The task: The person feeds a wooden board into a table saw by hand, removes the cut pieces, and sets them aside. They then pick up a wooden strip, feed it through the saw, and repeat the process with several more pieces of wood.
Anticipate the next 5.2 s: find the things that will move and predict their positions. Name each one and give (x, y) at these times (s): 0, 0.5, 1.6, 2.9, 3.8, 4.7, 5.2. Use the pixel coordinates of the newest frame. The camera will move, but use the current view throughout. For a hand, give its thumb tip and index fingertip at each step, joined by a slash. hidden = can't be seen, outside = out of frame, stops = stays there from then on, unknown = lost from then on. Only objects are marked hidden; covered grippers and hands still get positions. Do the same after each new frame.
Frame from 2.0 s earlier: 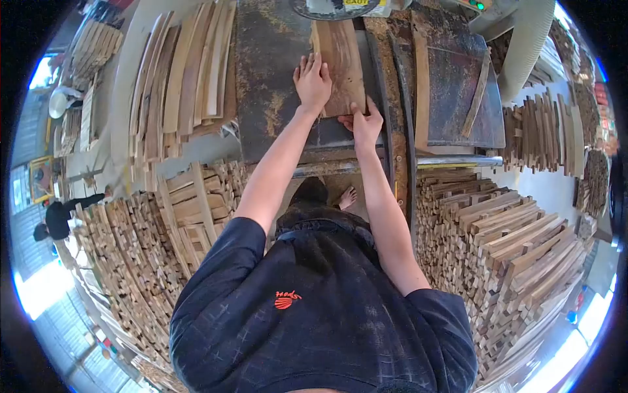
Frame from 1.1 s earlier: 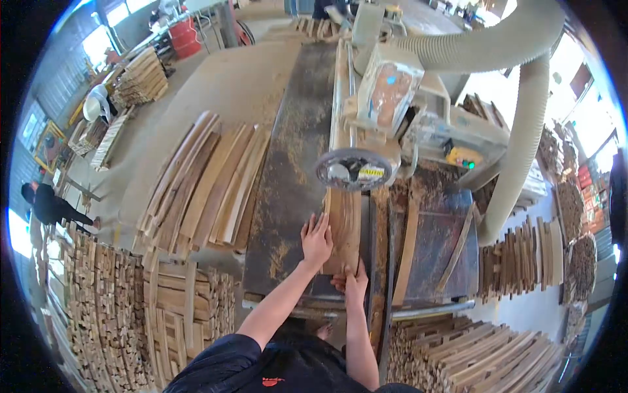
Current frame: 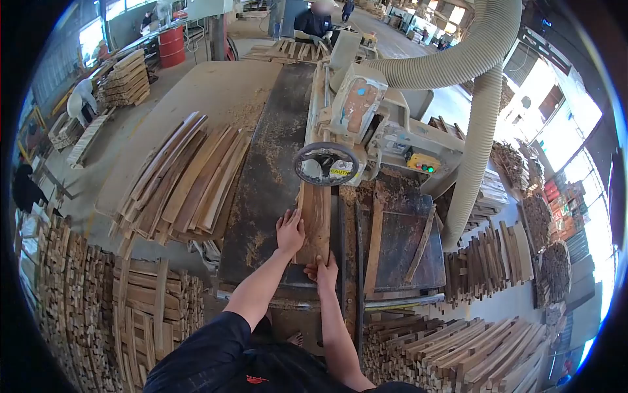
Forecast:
wide brown wooden board: (315, 221) (315, 221) (315, 222) (292, 248) (255, 202) stops
left hand: (301, 221)/(299, 210) (301, 220)/(299, 209) (302, 220)/(299, 209) (276, 297)/(273, 279) (272, 239)/(260, 214) stops
right hand: (319, 255)/(328, 249) (319, 255)/(328, 247) (319, 255)/(328, 248) (300, 314)/(309, 298) (355, 277)/(363, 273) stops

